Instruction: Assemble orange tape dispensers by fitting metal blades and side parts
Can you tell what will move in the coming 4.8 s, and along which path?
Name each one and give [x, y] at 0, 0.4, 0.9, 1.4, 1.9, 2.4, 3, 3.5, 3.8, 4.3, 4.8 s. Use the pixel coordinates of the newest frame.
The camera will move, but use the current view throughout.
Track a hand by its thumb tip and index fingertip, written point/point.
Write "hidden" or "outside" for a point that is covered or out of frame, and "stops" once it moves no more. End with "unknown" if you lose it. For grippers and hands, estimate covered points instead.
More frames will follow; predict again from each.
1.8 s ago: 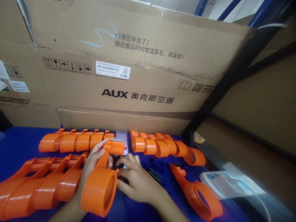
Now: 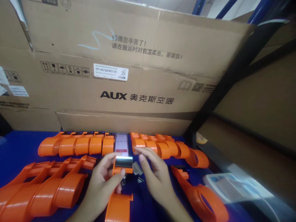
orange tape dispenser body: [118, 197] [117, 199] [118, 197] [118, 198] [118, 197] [117, 197] [118, 197] [117, 200] [119, 202] [122, 202] [119, 202]
small blue side plate: hidden hidden hidden [137, 166] [137, 161] [132, 166] [131, 166] [132, 164] [135, 170] [128, 171] [123, 170]
left hand: [126, 166]/[122, 154] [124, 167]/[120, 154] [124, 164]/[120, 153] [124, 166]/[120, 154] [123, 164]/[120, 153] [122, 164]/[118, 152] [123, 165]/[119, 153] [122, 162]/[113, 146] [127, 167]/[114, 144] [129, 179]/[127, 149] [124, 168]/[125, 154]
right hand: [141, 155]/[135, 147] [147, 165]/[150, 166] [145, 165]/[146, 165] [139, 164]/[137, 164] [137, 159]/[133, 156] [132, 166]/[137, 172] [131, 170]/[137, 176] [139, 161]/[138, 163] [139, 163]/[132, 150] [131, 165]/[130, 156] [130, 165]/[131, 160]

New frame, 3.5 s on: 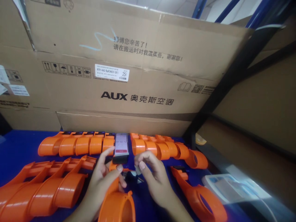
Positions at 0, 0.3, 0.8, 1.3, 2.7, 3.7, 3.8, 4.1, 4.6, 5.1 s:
orange tape dispenser body: [117, 200] [119, 202] [122, 202] [119, 202] [112, 202] [127, 188] [137, 183] [137, 174] stops
black roller: [120, 159] [124, 164] hidden hidden hidden hidden hidden hidden hidden hidden
small blue side plate: [132, 164] [135, 170] [128, 171] [123, 170] [106, 165] [108, 164] [112, 170] [114, 171] [113, 167] [113, 167]
large blue cover: hidden hidden hidden hidden hidden [144, 155] [139, 150] [140, 157] [137, 159] [136, 159]
left hand: [122, 163]/[113, 146] [127, 167]/[114, 144] [129, 179]/[127, 150] [124, 168]/[125, 154] [108, 159]/[121, 150] [109, 162]/[116, 148] [111, 168]/[111, 151] [115, 168]/[108, 149] [115, 165]/[108, 148] [115, 165]/[108, 148]
right hand: [139, 161]/[138, 163] [139, 163]/[133, 150] [132, 165]/[130, 156] [130, 165]/[131, 160] [141, 152]/[143, 165] [149, 148]/[143, 142] [147, 153]/[142, 145] [147, 161]/[142, 150] [143, 163]/[140, 152] [142, 164]/[140, 153]

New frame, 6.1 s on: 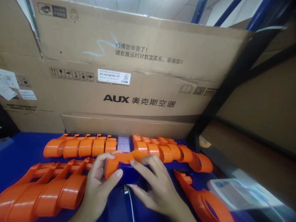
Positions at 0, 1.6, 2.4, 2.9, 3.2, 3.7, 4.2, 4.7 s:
orange tape dispenser body: [124, 160] [130, 173] [63, 157] [34, 150] [30, 152] stops
orange tape dispenser body: [140, 145] [140, 145] [140, 145] [140, 145] [140, 145] [140, 151] [143, 152] [112, 177]
left hand: [120, 169]/[111, 157] [123, 183]/[131, 171] unknown

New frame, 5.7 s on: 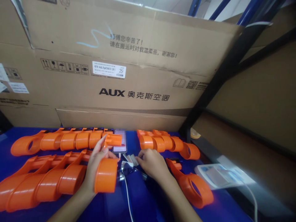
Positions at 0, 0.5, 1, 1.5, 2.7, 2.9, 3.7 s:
orange tape dispenser body: [106, 169] [107, 171] [107, 171] [108, 172] [113, 177] [115, 179] [117, 180]
metal blade: hidden hidden hidden [135, 160] [134, 143] stops
left hand: [108, 147]/[107, 138] [110, 147]/[108, 137] [110, 147]/[108, 138] [110, 147]/[107, 138] [116, 151]/[113, 139] [117, 152]/[113, 139] [119, 153]/[113, 139]
right hand: [137, 156]/[139, 159] [141, 161]/[139, 161] [140, 159]/[139, 159] [140, 161]/[140, 159] [140, 146]/[136, 141] [140, 145]/[137, 141] [138, 146]/[135, 146]

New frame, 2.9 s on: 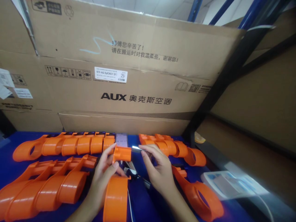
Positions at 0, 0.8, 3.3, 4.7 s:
orange tape dispenser body: [116, 190] [118, 191] hidden [106, 186]
metal blade: [136, 148] [135, 149] hidden [116, 143]
right hand: [143, 152]/[139, 147] [140, 152]/[138, 152] [115, 175]/[113, 170] [132, 156]/[129, 155]

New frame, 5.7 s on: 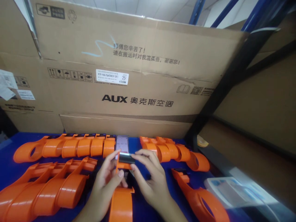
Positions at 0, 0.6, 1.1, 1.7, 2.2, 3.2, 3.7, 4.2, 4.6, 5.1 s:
orange tape dispenser body: [120, 197] [118, 195] [118, 196] [110, 197] [112, 198] [119, 200] [118, 199] [118, 200] [119, 199] [118, 204]
metal blade: [126, 154] [125, 152] [124, 152] [117, 149] [120, 150] [123, 156] [122, 155] [120, 155] [121, 155] hidden
black roller: [127, 159] [124, 157] [124, 157] [117, 153] [119, 155] [123, 162] [122, 161] [120, 160] [121, 161] [125, 166]
small blue side plate: hidden hidden hidden hidden hidden hidden [134, 163] [131, 167] [131, 166] [135, 171]
left hand: [122, 166]/[118, 149] [120, 163]/[115, 148] [119, 164]/[114, 148] [115, 158]/[111, 146] [118, 161]/[113, 147] [123, 166]/[119, 157] [123, 164]/[119, 155] [122, 164]/[119, 155] [123, 164]/[118, 155] [126, 168]/[119, 149]
right hand: [135, 165]/[131, 156] [137, 161]/[130, 154] [137, 164]/[130, 154] [144, 158]/[140, 156] [132, 174]/[128, 171] [136, 158]/[137, 155] [132, 165]/[137, 165] [133, 169]/[133, 174] [132, 170]/[132, 177] [141, 163]/[135, 157]

